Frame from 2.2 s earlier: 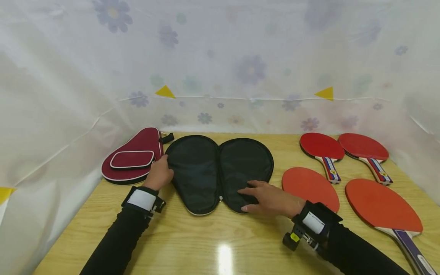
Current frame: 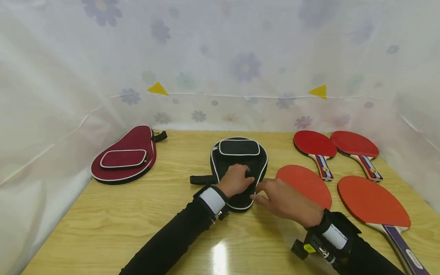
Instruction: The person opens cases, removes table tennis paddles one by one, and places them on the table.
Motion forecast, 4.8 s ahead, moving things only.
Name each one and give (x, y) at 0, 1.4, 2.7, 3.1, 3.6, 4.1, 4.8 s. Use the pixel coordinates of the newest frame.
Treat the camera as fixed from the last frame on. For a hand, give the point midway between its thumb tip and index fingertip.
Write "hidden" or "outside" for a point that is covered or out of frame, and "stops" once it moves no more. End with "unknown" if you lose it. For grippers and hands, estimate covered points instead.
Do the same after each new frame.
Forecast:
black paddle case with white trim: (239, 167) (228, 166) (223, 164) (220, 163) (214, 163) (210, 166) (209, 170)
left hand: (253, 176) (215, 180) (211, 159) (208, 162) (205, 165) (203, 171) (201, 171)
right hand: (254, 199) (242, 200) (233, 198) (236, 194) (241, 185) (243, 180) (245, 177)

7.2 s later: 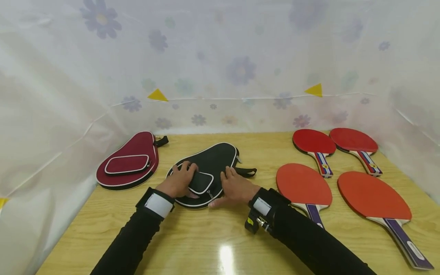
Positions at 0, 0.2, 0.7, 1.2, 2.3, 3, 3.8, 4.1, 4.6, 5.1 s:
black paddle case with white trim: (206, 172) (205, 172) (203, 173) (202, 173) (203, 173) (204, 171) (206, 161) stops
left hand: (200, 184) (200, 184) (203, 185) (207, 185) (209, 193) (210, 190) (210, 177) (211, 174) (212, 171) (223, 169)
right hand: (219, 188) (219, 187) (217, 188) (220, 187) (217, 188) (214, 191) (215, 178) (216, 175) (217, 173) (228, 171)

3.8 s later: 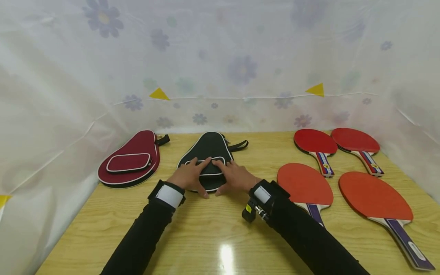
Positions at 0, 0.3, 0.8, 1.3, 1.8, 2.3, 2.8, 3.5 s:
black paddle case with white trim: (207, 160) (208, 158) (208, 157) (207, 156) (207, 156) (201, 156) (192, 156) hidden
left hand: (211, 176) (212, 173) (213, 170) (224, 168) (228, 165) (221, 165) (211, 164) unknown
right hand: (216, 177) (217, 174) (218, 172) (229, 170) (243, 174) (245, 175) (246, 177) unknown

